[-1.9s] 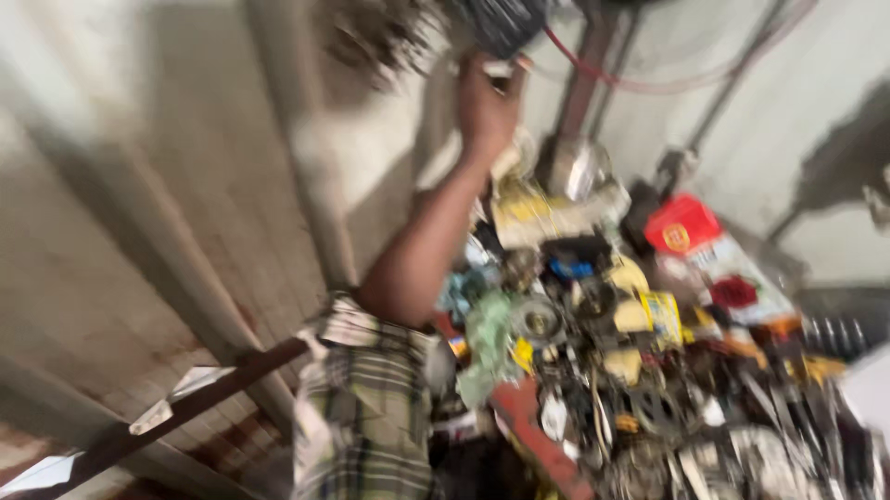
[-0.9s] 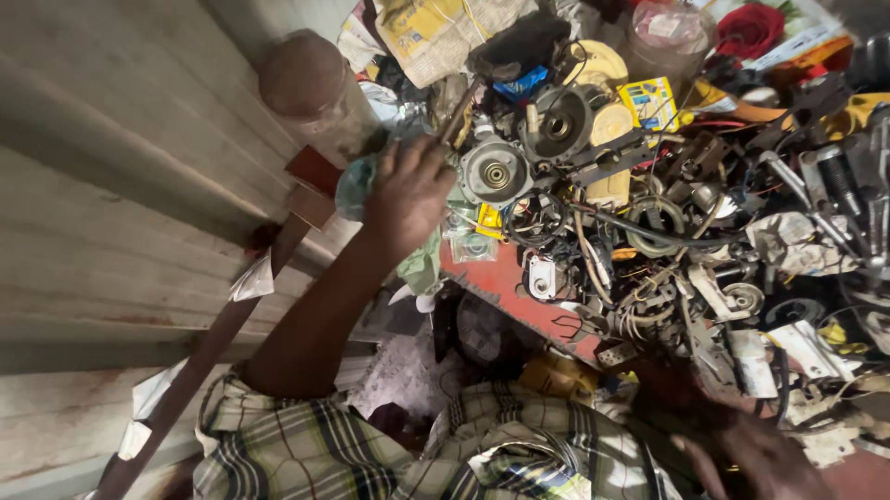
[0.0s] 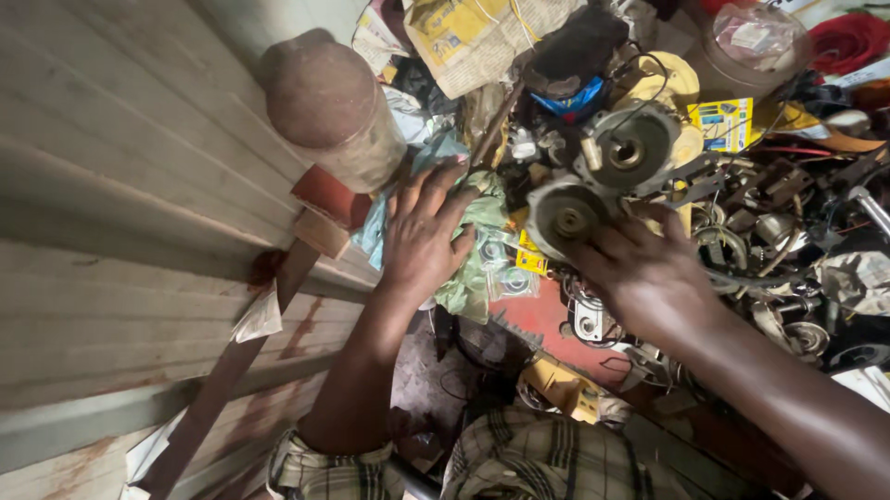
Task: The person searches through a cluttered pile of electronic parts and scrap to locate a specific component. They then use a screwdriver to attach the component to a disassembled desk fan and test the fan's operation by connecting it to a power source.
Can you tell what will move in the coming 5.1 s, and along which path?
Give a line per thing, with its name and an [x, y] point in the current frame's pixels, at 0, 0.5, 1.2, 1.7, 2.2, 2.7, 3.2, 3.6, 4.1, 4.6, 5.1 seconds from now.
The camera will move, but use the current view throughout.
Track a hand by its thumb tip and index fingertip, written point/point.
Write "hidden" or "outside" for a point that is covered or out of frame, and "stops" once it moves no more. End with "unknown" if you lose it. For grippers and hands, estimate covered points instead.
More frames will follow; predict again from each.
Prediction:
grey round motor end cover with bearing: [570, 219] [760, 242] [775, 231] stops
deep grey metal motor housing: [629, 147] [629, 147] [591, 150] [717, 247] [837, 234] stops
cream square timer box with wires: [662, 220] [662, 220] [662, 220] [662, 220] [652, 197] [731, 195] [764, 187] [743, 196] [731, 187] [721, 195] [721, 195]
tan flat plastic piece: hidden hidden hidden hidden [596, 194] [596, 194] [596, 194] [596, 194] [596, 194] [620, 208] [645, 222]
crumpled grey rag: hidden hidden hidden [567, 133] [567, 133] [567, 133] [567, 133] [568, 139] [569, 146] [570, 152] [581, 151]
left hand: [469, 230]/[471, 193] [464, 227]/[464, 202] [463, 221]/[461, 201] [455, 221]/[455, 198] [453, 214]/[451, 192] [449, 211]/[447, 189] [454, 220]/[451, 182] [572, 210]/[572, 151] [534, 210]/[562, 151] [538, 186]/[561, 154] [550, 183]/[570, 152]
right hand: [596, 273]/[577, 246] [728, 312]/[728, 264] [609, 204]/[583, 171] [719, 240]/[713, 193] [611, 280]/[596, 233] [668, 280]/[649, 236] [705, 282]/[712, 250] [693, 265]/[706, 241] [681, 258]/[700, 236] [605, 238]/[567, 195] [693, 278]/[653, 256]

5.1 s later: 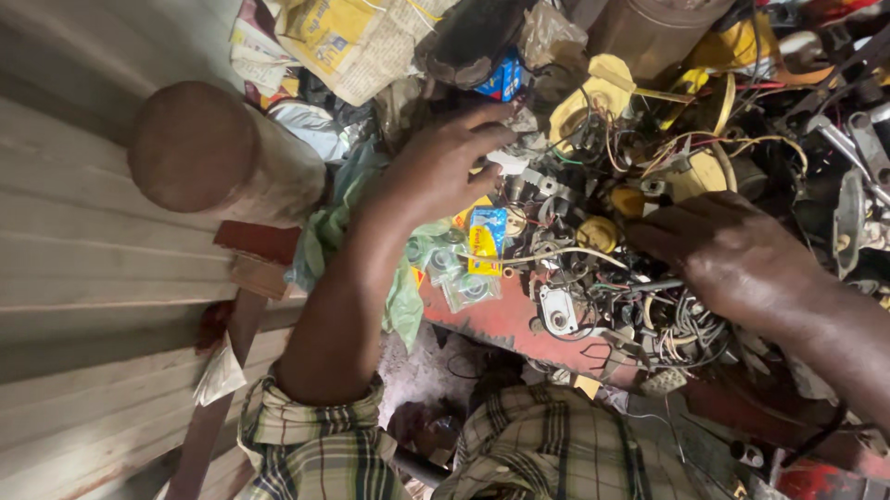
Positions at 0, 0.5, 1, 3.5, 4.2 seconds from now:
tan flat plastic piece: [615, 198] [647, 209] [687, 226] hidden hidden
crumpled grey rag: [524, 132] [528, 141] hidden [487, 107] [426, 80]
left hand: [498, 173]/[515, 134] [505, 183]/[513, 146] [492, 170]/[496, 136] [477, 146]/[478, 83] [411, 80]/[405, 63]
right hand: [682, 253]/[633, 233] [671, 230]/[653, 196] [727, 239]/[719, 209] unknown

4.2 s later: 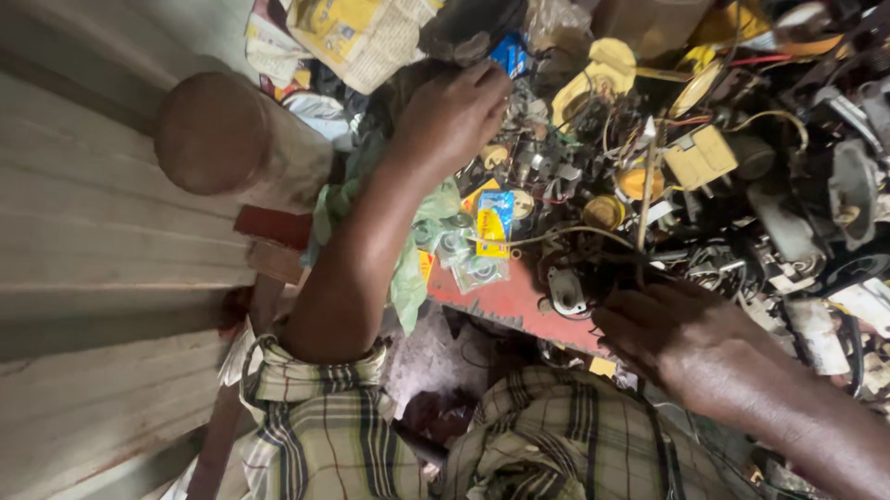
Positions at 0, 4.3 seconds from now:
cream square timer box with wires: [699, 156] [636, 205]
right hand: [638, 349]/[602, 317] [599, 155]/[590, 134]

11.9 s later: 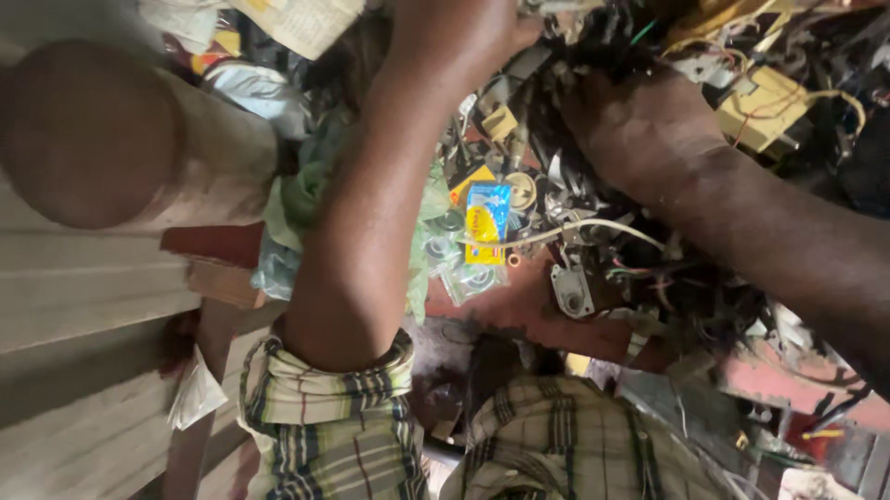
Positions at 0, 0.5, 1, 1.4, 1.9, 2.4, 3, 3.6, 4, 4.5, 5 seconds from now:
small fan gear part with curved metal link: hidden [642, 115] [701, 95] [709, 121] [837, 127] outside outside outside outside outside outside
crumpled grey rag: hidden [569, 11] [576, 6] outside outside hidden hidden hidden hidden hidden hidden
right hand: [600, 132]/[572, 82] [680, 113]/[648, 72] [733, 94]/[718, 92] [774, 95]/[746, 87] outside outside outside outside outside outside outside

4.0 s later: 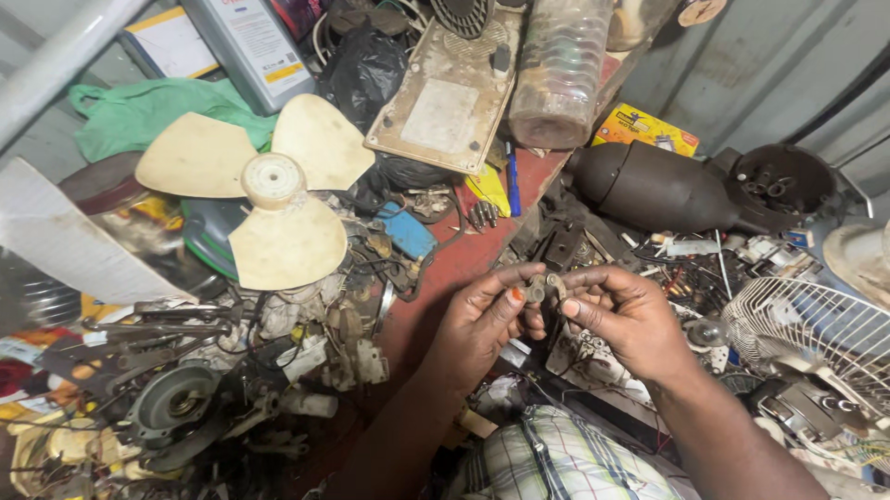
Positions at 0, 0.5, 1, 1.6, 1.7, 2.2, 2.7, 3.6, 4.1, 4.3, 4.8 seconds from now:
small fan gear part with curved metal link: [542, 292] [580, 275] [608, 280] [607, 286] [607, 287] [609, 289] [604, 295] [491, 379] [647, 494] outside hidden
left hand: [518, 295]/[541, 270] [562, 277]/[577, 252] [586, 270]/[601, 247] [584, 275]/[597, 258] [584, 275]/[596, 260] [584, 284]/[600, 268] [578, 279]/[596, 263] outside [377, 419]/[376, 399] [472, 423]/[471, 390] [678, 384]/[668, 367]
right hand: [571, 310]/[563, 286] [602, 292]/[599, 271] [632, 292]/[617, 271] [627, 305]/[618, 282] [627, 307]/[618, 284] [629, 307]/[623, 291] [617, 312]/[615, 291] [509, 371]/[502, 355] [644, 488]/[653, 471] outside outside

